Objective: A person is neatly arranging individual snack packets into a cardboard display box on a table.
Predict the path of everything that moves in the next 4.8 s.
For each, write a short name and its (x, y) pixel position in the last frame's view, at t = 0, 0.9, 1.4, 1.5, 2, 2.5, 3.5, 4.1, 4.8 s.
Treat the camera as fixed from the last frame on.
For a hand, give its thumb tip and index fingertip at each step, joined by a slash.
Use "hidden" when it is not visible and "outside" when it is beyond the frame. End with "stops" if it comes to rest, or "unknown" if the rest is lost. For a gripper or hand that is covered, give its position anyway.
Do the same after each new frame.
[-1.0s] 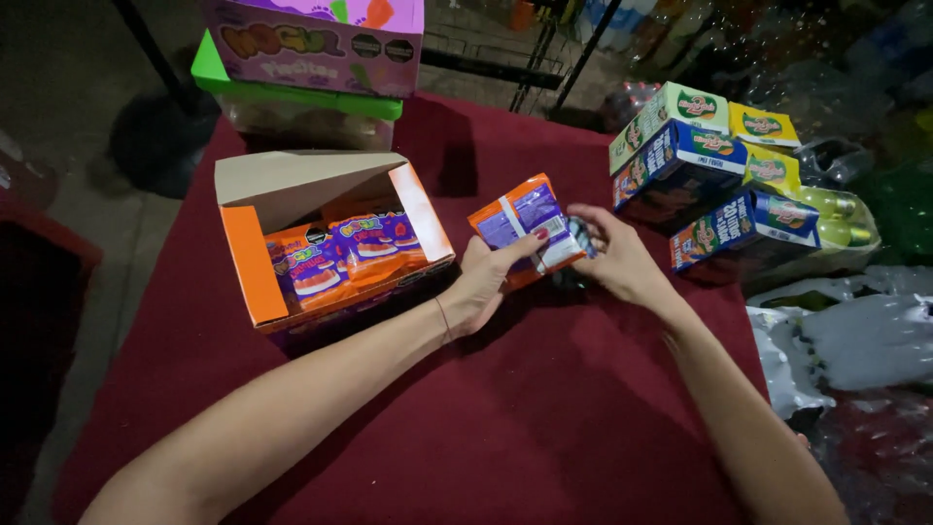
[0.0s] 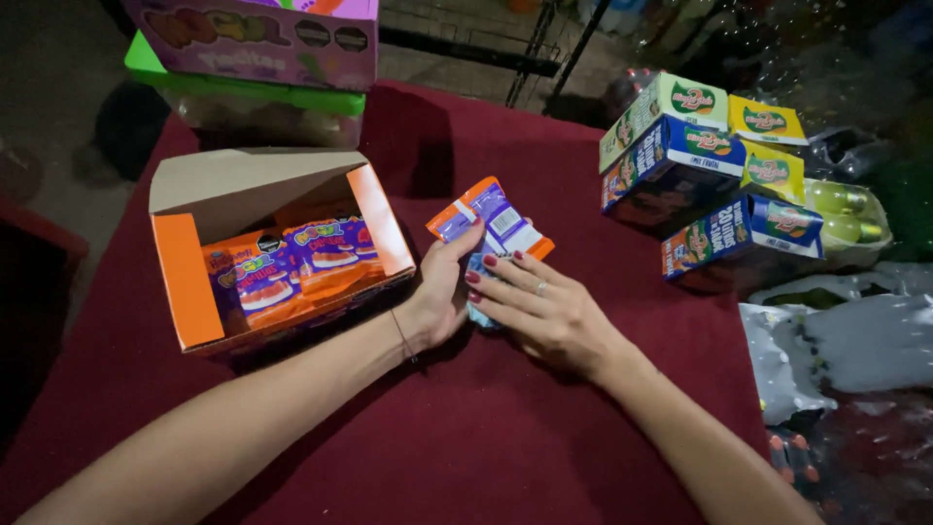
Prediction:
orange and purple snack packet: (490, 238) (488, 233) (488, 238) (494, 239) (501, 242) (516, 255) (497, 244) (537, 210) (492, 229)
blue patterned cloth: (484, 289) (481, 287) (499, 265) (483, 274) (505, 254) (488, 288) (518, 261) (583, 250) (515, 275)
left hand: (489, 205)/(477, 232) (475, 197)/(497, 226) (477, 203)/(484, 228) (465, 201)/(497, 231) (465, 197)/(518, 211) (472, 206)/(538, 226) (474, 218)/(495, 196) (523, 249)/(493, 190) (500, 225)/(501, 233)
right hand: (505, 315)/(476, 304) (499, 314)/(469, 278) (481, 318)/(500, 239) (465, 342)/(475, 260) (480, 312)/(507, 224) (464, 348)/(482, 254) (495, 309)/(518, 232) (555, 245)/(554, 240) (530, 287)/(506, 259)

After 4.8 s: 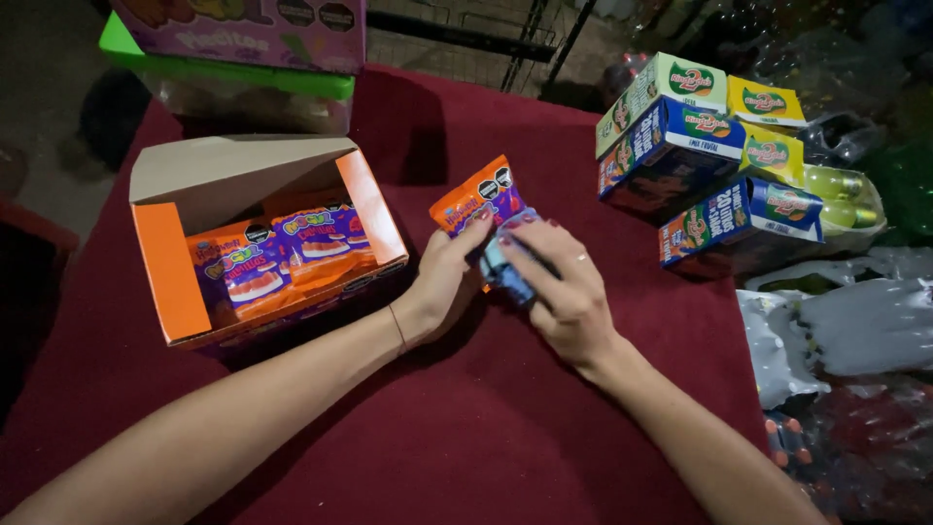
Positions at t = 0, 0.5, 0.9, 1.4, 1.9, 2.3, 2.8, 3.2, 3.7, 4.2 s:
orange and purple snack packet: (487, 216) (476, 214) (477, 217) (492, 216) (483, 217) (500, 219) (497, 229) (510, 239) (508, 261) (508, 235)
blue patterned cloth: (510, 262) (505, 277) (537, 253) (477, 283) (507, 239) (479, 274) (513, 222) (474, 272) (510, 216) (576, 217)
left hand: (496, 212)/(496, 220) (474, 190)/(474, 209) (478, 202)/(482, 214) (454, 185)/(496, 210) (448, 186)/(490, 194) (455, 181)/(507, 203) (451, 183)/(511, 194) (454, 186)/(524, 205) (499, 211)/(535, 225) (490, 218)/(512, 209)
right hand: (525, 274)/(502, 246) (517, 293)/(494, 273) (548, 260)/(524, 237) (489, 304)/(461, 269) (535, 259)/(505, 212) (499, 289)/(470, 261) (529, 247)/(517, 199) (483, 295)/(465, 245) (513, 244)/(514, 191) (570, 207)/(589, 163)

